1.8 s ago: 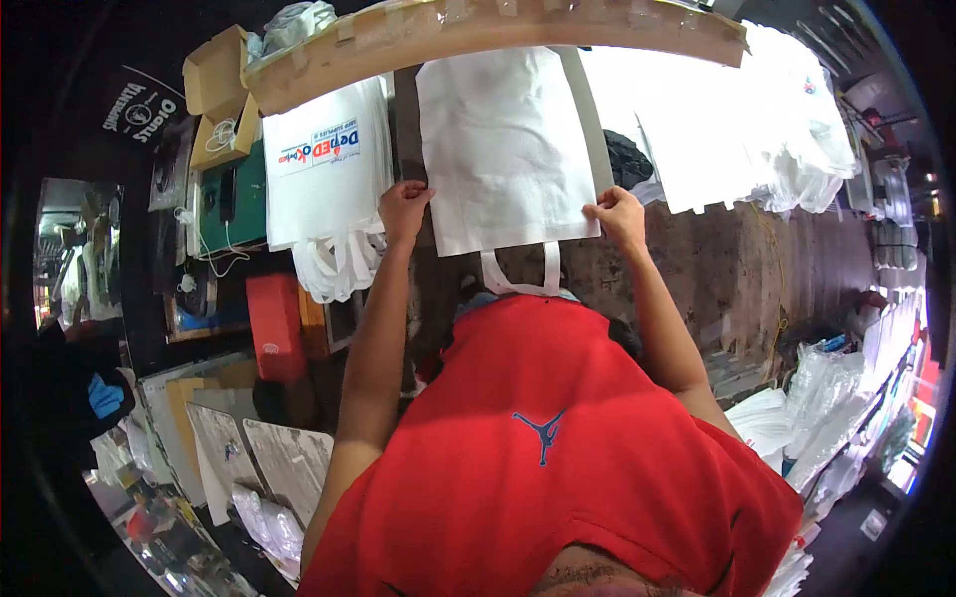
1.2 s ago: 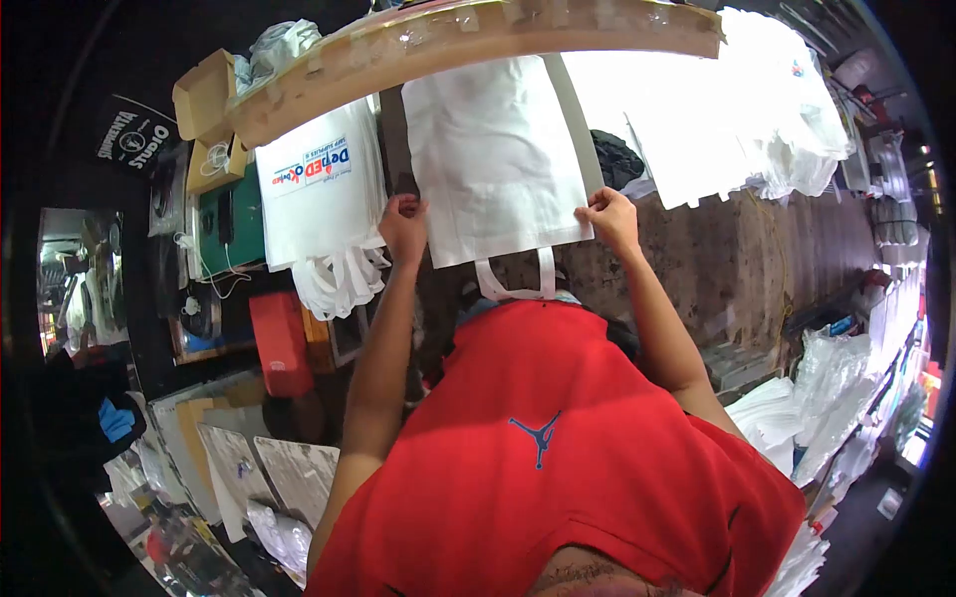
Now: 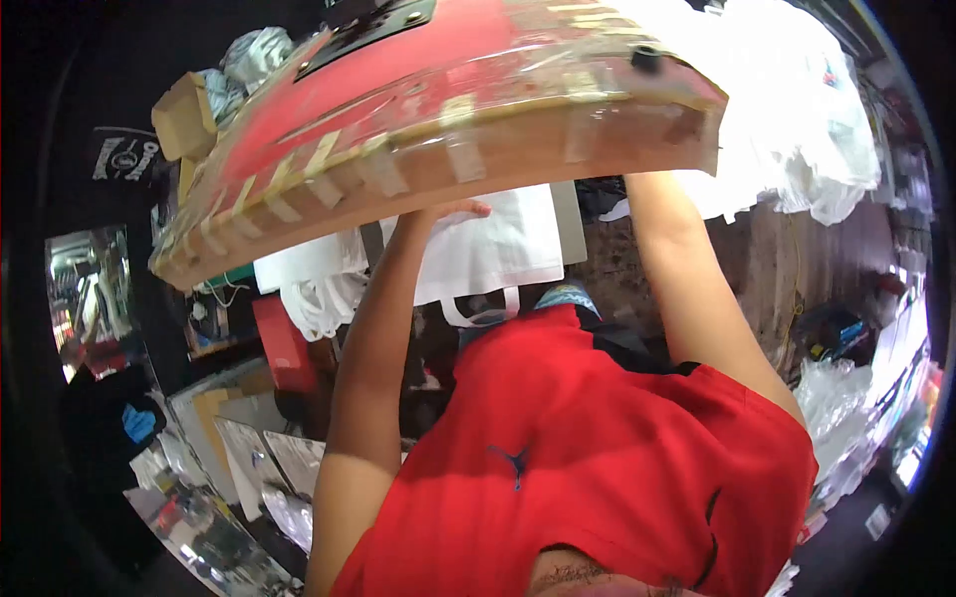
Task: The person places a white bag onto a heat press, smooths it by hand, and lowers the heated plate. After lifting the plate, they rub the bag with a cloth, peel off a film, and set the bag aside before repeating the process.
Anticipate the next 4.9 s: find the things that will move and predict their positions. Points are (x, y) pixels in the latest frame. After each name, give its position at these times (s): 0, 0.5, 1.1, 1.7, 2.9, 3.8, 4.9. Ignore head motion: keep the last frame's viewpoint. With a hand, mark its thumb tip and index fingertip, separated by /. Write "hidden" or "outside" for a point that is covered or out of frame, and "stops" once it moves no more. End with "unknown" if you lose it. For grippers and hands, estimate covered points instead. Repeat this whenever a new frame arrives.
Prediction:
white tote bag: (481, 236) (484, 228) (455, 210) (445, 208) (454, 205) stops
left hand: (489, 213)/(467, 149) (483, 205)/(444, 140) (470, 271)/(458, 234) (473, 256)/(438, 209) (476, 246)/(438, 207) (477, 247)/(439, 206) (465, 193)/(453, 160)
right hand: (596, 95)/(598, 83) (527, 157)/(530, 125) (380, 224)/(383, 199) (468, 225)/(494, 181) (489, 226)/(507, 189) stops

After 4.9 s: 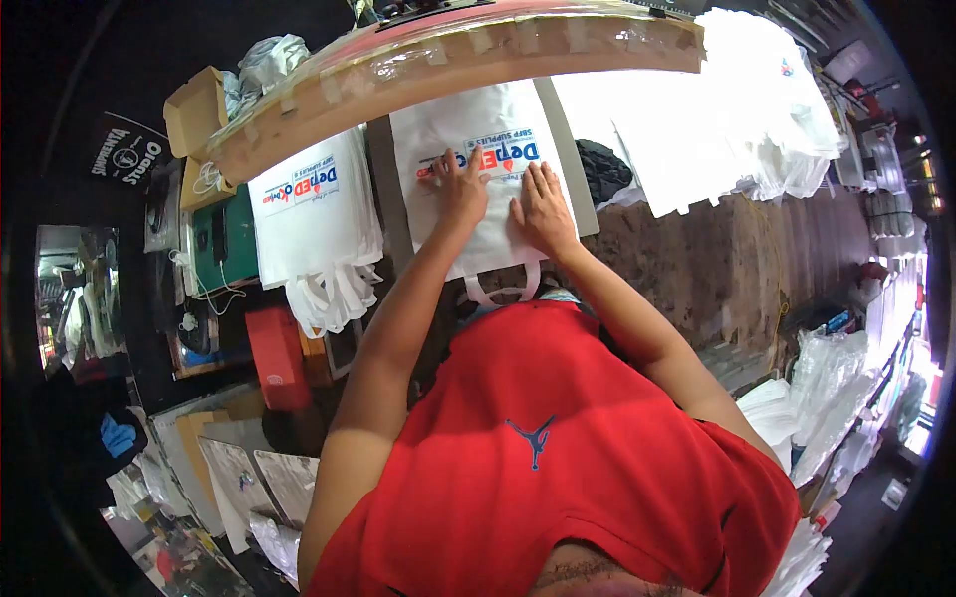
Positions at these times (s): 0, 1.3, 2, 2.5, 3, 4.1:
white tote bag: (484, 179) (483, 178) (486, 177) (511, 217) (560, 300) (560, 300)
red heat press plate with lever: (448, 45) (448, 45) (448, 45) hidden hidden (478, 139)
right hand: (515, 197)/(531, 165) (515, 197)/(522, 162) (846, 91)/outside unknown

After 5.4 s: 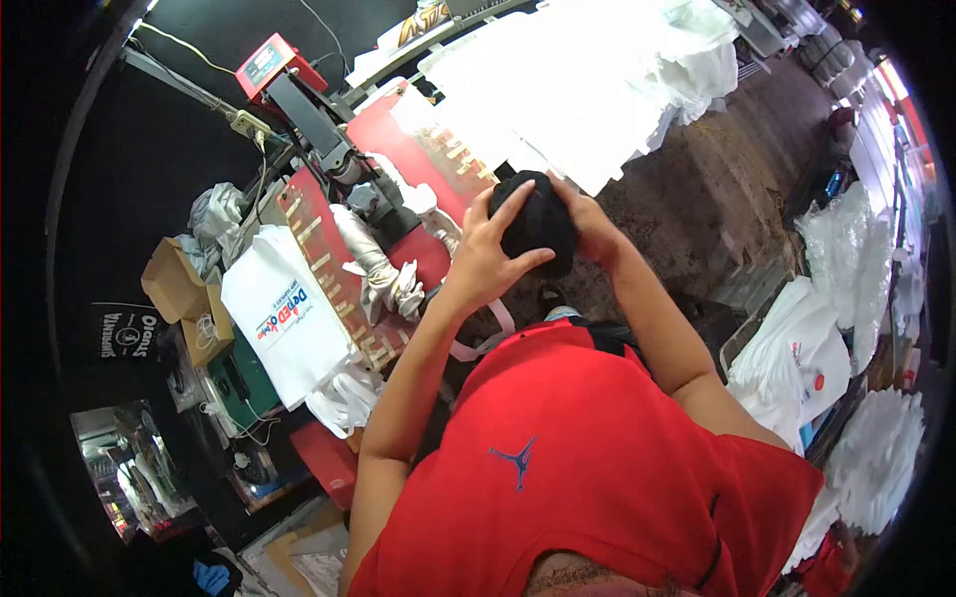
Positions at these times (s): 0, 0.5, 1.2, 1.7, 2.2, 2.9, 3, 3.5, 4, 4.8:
red heat press plate with lever: (391, 224) (391, 224) (391, 224) (391, 224) (387, 223) (374, 228) (371, 229) (365, 230) (378, 238) (370, 271)
black cloth: (533, 221) (485, 222) (467, 245) (429, 249) (422, 277) (427, 272) (430, 279) (435, 276) (425, 272) (424, 259)
left hand: (538, 244)/(527, 185) (498, 251)/(466, 221) (435, 268)/(454, 223) (360, 262)/(375, 208) (372, 221)/(359, 202) (374, 196)/(351, 187) (369, 194)/(350, 189) (352, 191)/(325, 213) (358, 189)/(354, 205) (347, 234)/(347, 243)
right hand: (552, 169)/(523, 190) (515, 204)/(518, 190) (449, 293)/(428, 210) (406, 274)/(406, 202) (406, 293)/(408, 265) (410, 296)/(400, 261) (412, 303)/(398, 265) (414, 308)/(398, 267) (410, 305)/(398, 268) (405, 306)/(390, 266)

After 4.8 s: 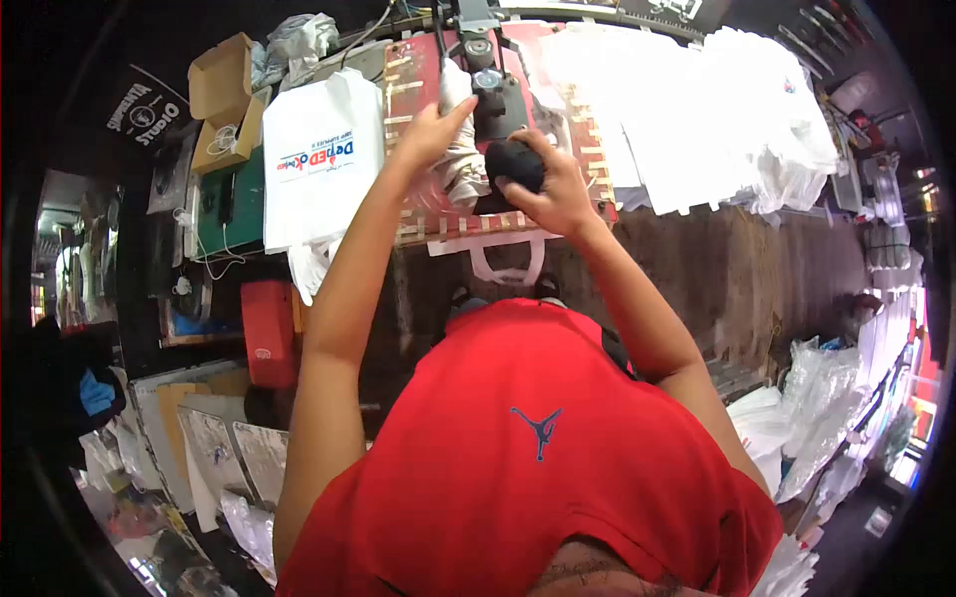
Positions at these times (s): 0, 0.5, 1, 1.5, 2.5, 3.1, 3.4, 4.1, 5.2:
white tote bag: (500, 242) (500, 242) (500, 242) (500, 242) (505, 186) (485, 180) (473, 175) (464, 151) (478, 163)
red heat press plate with lever: (493, 131) (469, 41) stops
black cloth: (515, 166) (602, 271) (590, 248) (603, 248) hidden hidden (457, 153) (467, 149) (425, 132)
left hand: (467, 99)/(448, 112) (426, 266)/(434, 267) (431, 243)/(437, 246) (434, 244)/(436, 254) (505, 231)/(514, 201) (506, 227)/(511, 201) (503, 239)/(506, 216) (499, 251)/(503, 226) (500, 250)/(503, 222)
right hand: (508, 180)/(514, 139) (595, 266)/(593, 248) (587, 238)/(582, 229) (598, 235)/(594, 226) (516, 140)/(518, 115) (512, 136)/(516, 118) (451, 148)/(455, 143) (462, 137)/(469, 134) (423, 125)/(428, 115)

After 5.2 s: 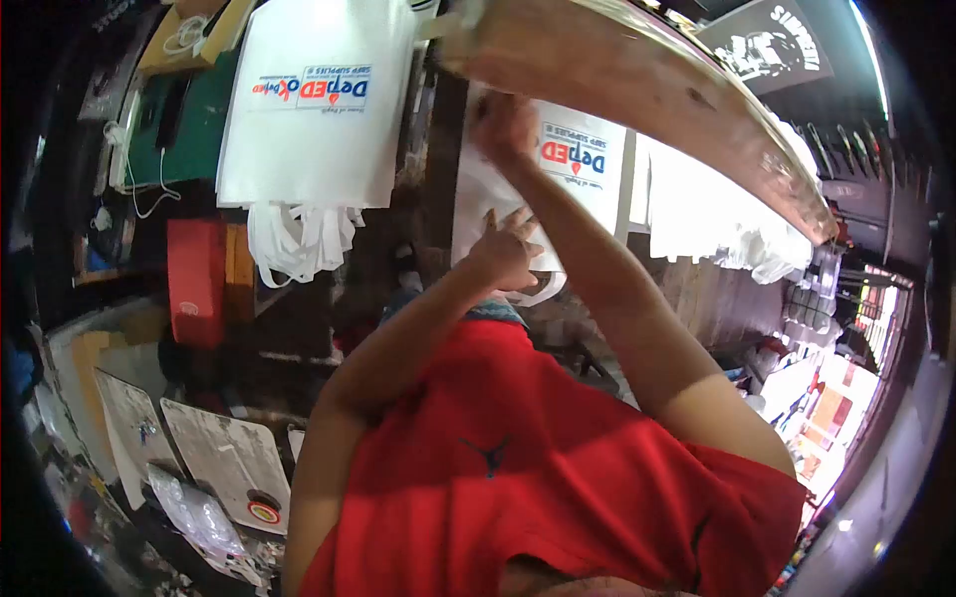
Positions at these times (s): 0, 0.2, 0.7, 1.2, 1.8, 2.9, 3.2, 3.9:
logo transfer film: (556, 152) (556, 152) (556, 152) (556, 152) (556, 152) (604, 161) (634, 278) (629, 241)
black cloth: (484, 113) (536, 135) (463, 150) (605, 148) (508, 134) (665, 222) (660, 331) (645, 273)
left hand: (531, 279)/(537, 245) (534, 278)/(539, 246) (534, 275)/(534, 247) (487, 183)/(476, 163) (489, 185)/(480, 154) (455, 243)/(434, 237) (454, 250)/(461, 251) (477, 254)/(486, 255)
right hand: (486, 104)/(495, 93) (538, 118)/(540, 111) (471, 159)/(468, 135) (590, 162)/(594, 136) (496, 159)/(496, 132) (678, 204)/(681, 197) (667, 311)/(674, 309) (644, 265)/(650, 246)

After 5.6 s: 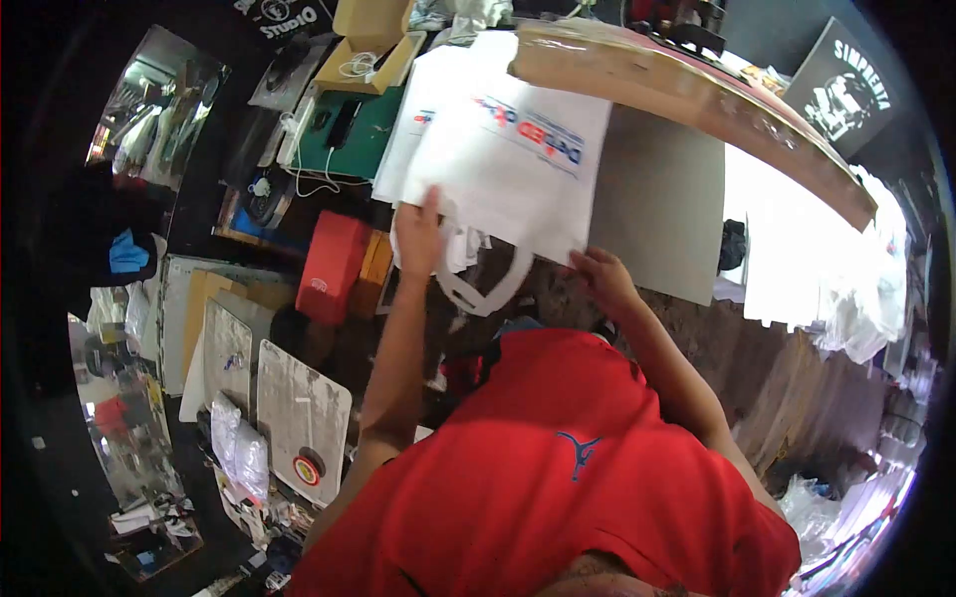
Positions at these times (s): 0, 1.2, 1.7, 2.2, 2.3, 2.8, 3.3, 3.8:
white tote bag: (511, 161) (465, 140) stops
white tote bag: hidden (798, 266) (795, 272) (830, 310) (832, 333) (782, 359) (671, 232) (643, 218)
left hand: (439, 190)/(435, 186) (416, 213)/(421, 221) (597, 243)/(588, 255) (763, 320)/(751, 332) (778, 309)/(770, 322) (764, 368)/(770, 358) (587, 246)/(573, 242) (570, 211)/(556, 212)
right hand: (575, 251)/(568, 252) (729, 293)/(726, 292) (770, 311)/(785, 312) (810, 352)/(805, 350) (799, 385)/(794, 384) (750, 393)/(739, 377) (700, 300)/(701, 301) (691, 275)/(698, 276)

